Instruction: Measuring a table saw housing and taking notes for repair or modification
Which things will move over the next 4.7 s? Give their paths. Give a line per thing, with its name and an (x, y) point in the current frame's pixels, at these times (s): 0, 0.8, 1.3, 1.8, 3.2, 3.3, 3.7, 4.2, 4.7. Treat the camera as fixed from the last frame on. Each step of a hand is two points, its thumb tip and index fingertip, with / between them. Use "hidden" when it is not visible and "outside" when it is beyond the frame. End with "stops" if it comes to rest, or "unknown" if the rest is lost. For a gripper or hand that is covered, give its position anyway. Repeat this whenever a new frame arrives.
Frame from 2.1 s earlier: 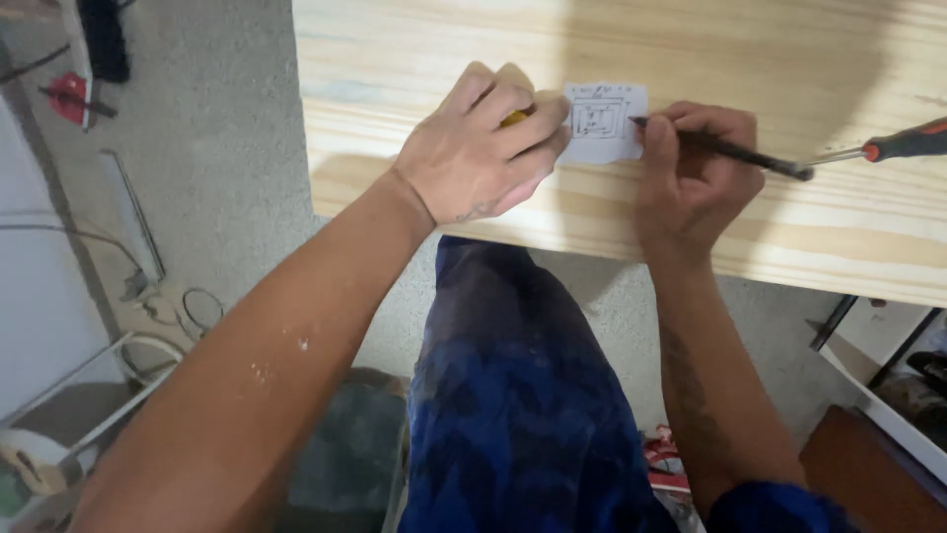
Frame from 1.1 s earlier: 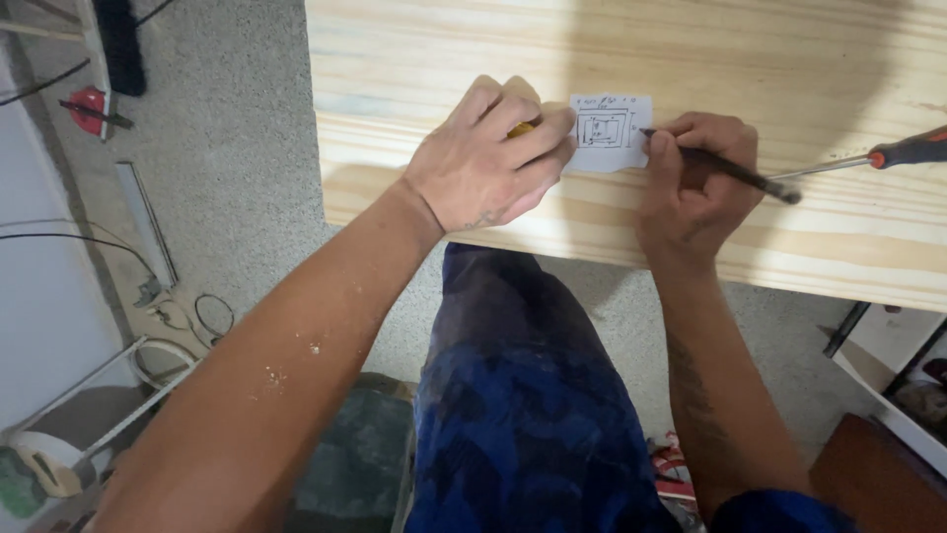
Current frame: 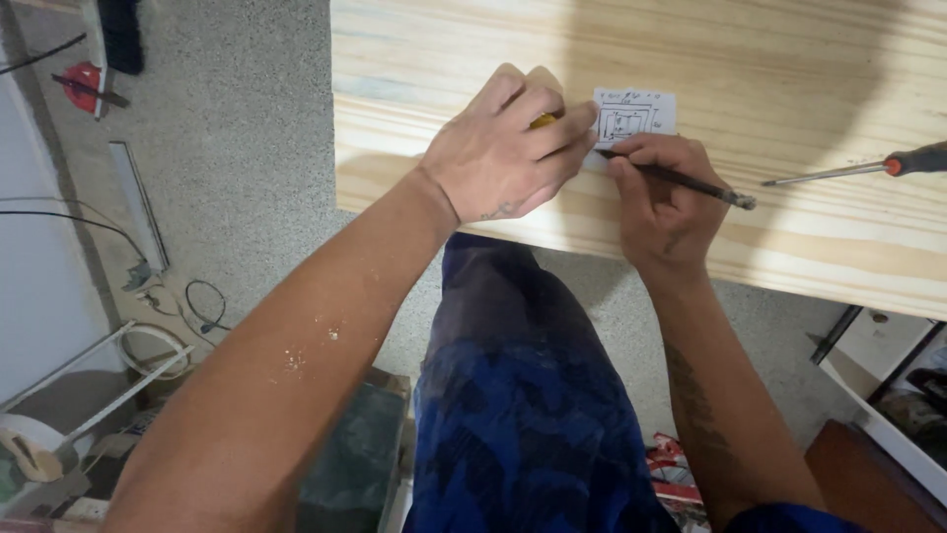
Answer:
black pencil: (676, 178) (688, 179) (688, 182) (691, 183) (710, 184) (713, 185) (711, 185) (717, 185) (722, 183)
right hand: (621, 156)/(634, 161) (633, 156)/(648, 162) (630, 159)/(649, 165) (635, 156)/(652, 163) (651, 159)/(670, 165) (654, 159)/(671, 164) (653, 159)/(671, 164) (659, 157)/(675, 167) (663, 157)/(682, 166)

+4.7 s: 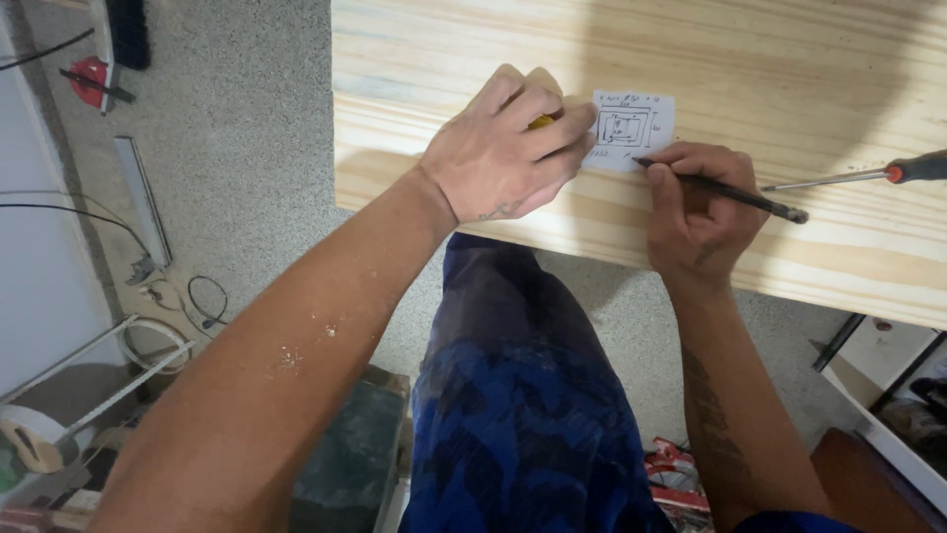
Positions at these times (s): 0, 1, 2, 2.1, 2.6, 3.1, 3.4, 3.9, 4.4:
black pencil: (719, 188) (721, 190) (731, 190) (731, 189) (731, 190) (725, 193) (720, 192) (747, 196) (733, 192)
left hand: (576, 145)/(587, 128) (574, 149)/(589, 132) (572, 147)/(589, 131) (574, 145)/(587, 134) (574, 144)/(587, 132) (575, 144)/(587, 128) (577, 148)/(585, 132) (586, 166)/(580, 149) (583, 151)/(588, 138)
right hand: (661, 161)/(679, 170) (666, 159)/(683, 170) (672, 159)/(692, 169) (674, 157)/(693, 170) (675, 158)/(694, 171) (663, 165)/(680, 177) (656, 166)/(677, 178) (679, 163)/(705, 186) (672, 165)/(685, 174)

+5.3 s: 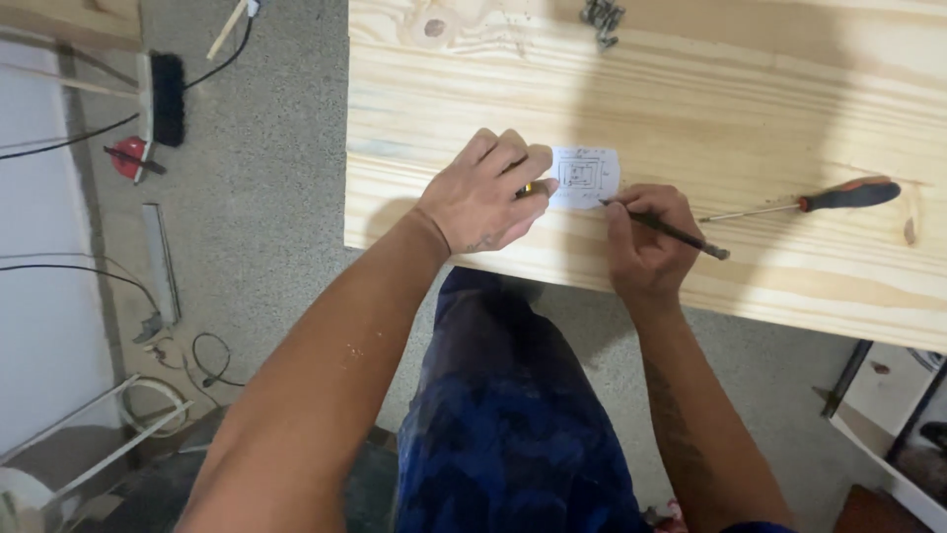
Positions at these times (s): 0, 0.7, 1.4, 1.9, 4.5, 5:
small white paper note with sketch: (584, 176) (583, 171) (593, 174) (589, 188) outside outside
black pencil: (664, 228) (668, 200) (680, 139) (656, 139) stops
left hand: (545, 202)/(533, 191) (562, 217)/(556, 203) (543, 206)/(549, 195) (527, 219)/(532, 202) unknown
right hand: (612, 200)/(634, 215) (636, 199)/(646, 194) (669, 182)/(692, 185) (567, 196)/(664, 160) outside outside

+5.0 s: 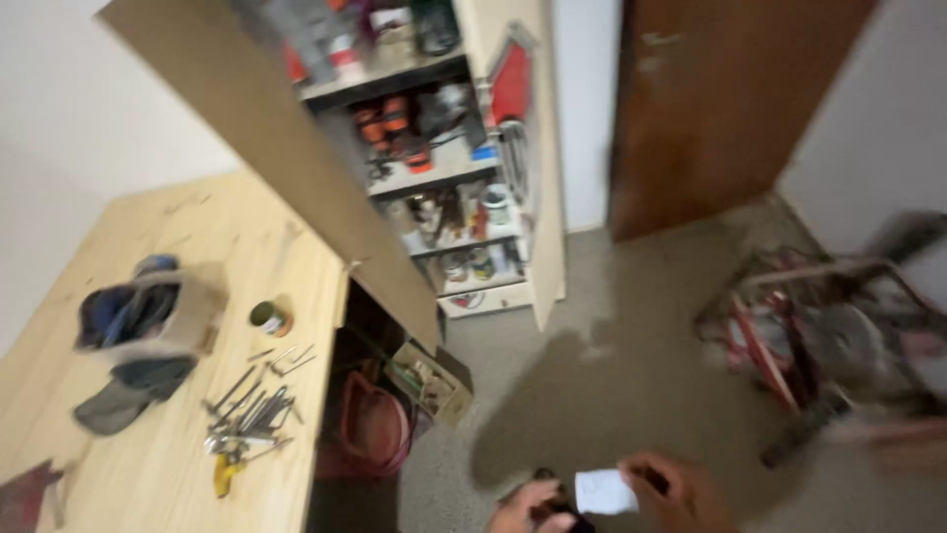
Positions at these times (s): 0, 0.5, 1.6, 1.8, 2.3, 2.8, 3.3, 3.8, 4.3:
small white paper note with sketch: (604, 492) (534, 384) outside outside stops
left hand: (575, 508)/(561, 471) (497, 373)/(491, 387) outside outside outside outside outside outside outside
right hand: (624, 466)/(623, 478) (530, 354)/(532, 359) (396, 445)/(393, 438) (368, 462)/(366, 458) (345, 499)/(342, 495) outside outside outside outside

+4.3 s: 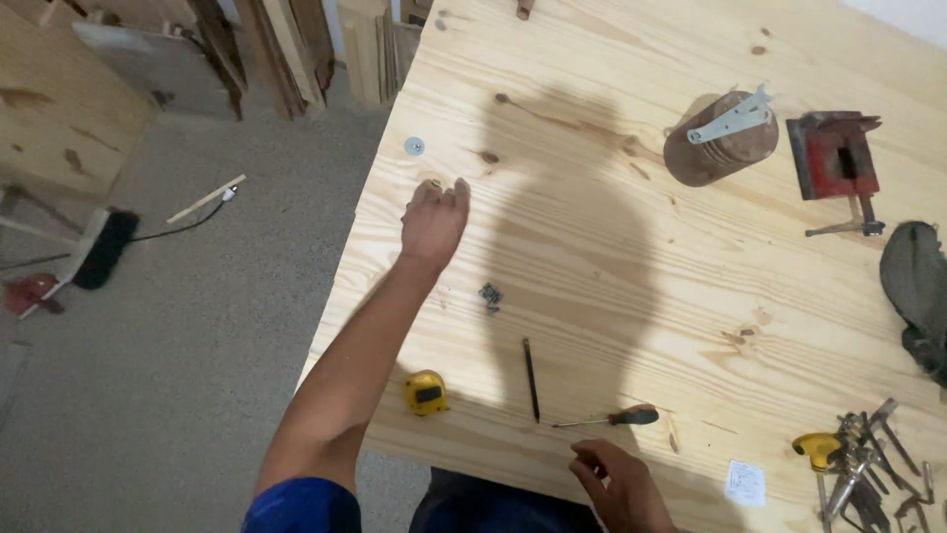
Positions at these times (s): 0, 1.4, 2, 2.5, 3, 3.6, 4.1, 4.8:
black three-lobed knob: hidden (409, 211) (333, 528) outside outside outside outside outside
left hand: (452, 212)/(462, 185) (423, 523)/(433, 514) outside outside outside outside outside outside
right hand: (576, 465)/(575, 449) (391, 223)/(396, 228) outside outside outside outside outside outside

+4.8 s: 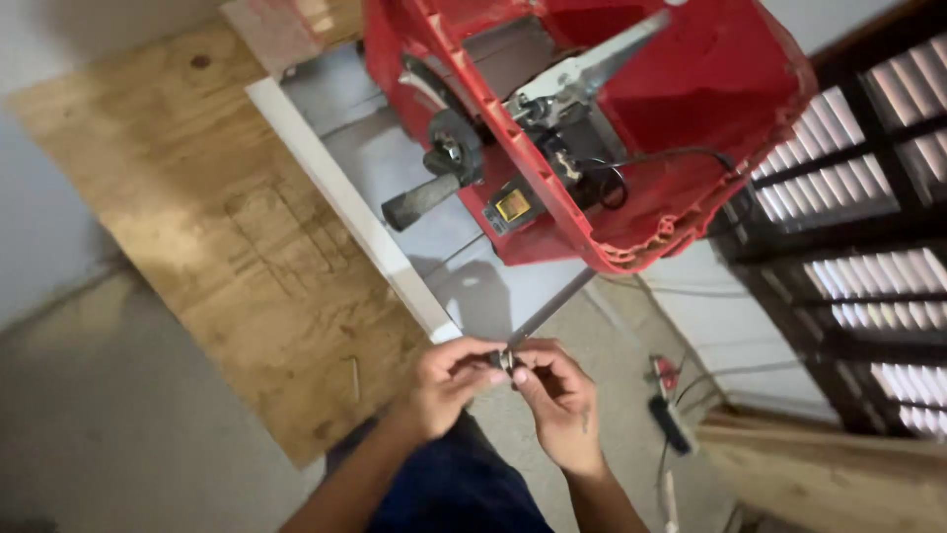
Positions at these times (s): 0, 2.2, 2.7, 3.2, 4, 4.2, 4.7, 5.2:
black power cord: (673, 152) (673, 152) (673, 152) (669, 141) (658, 142) (658, 142) (653, 143) (646, 148)
left hand: (495, 372)/(499, 348) (441, 194)/(450, 190) (448, 197)/(448, 191) (463, 177)/(461, 173) (460, 167)/(460, 150) (453, 165)/(458, 159) (459, 169)/(454, 154) (447, 160)/(447, 151)

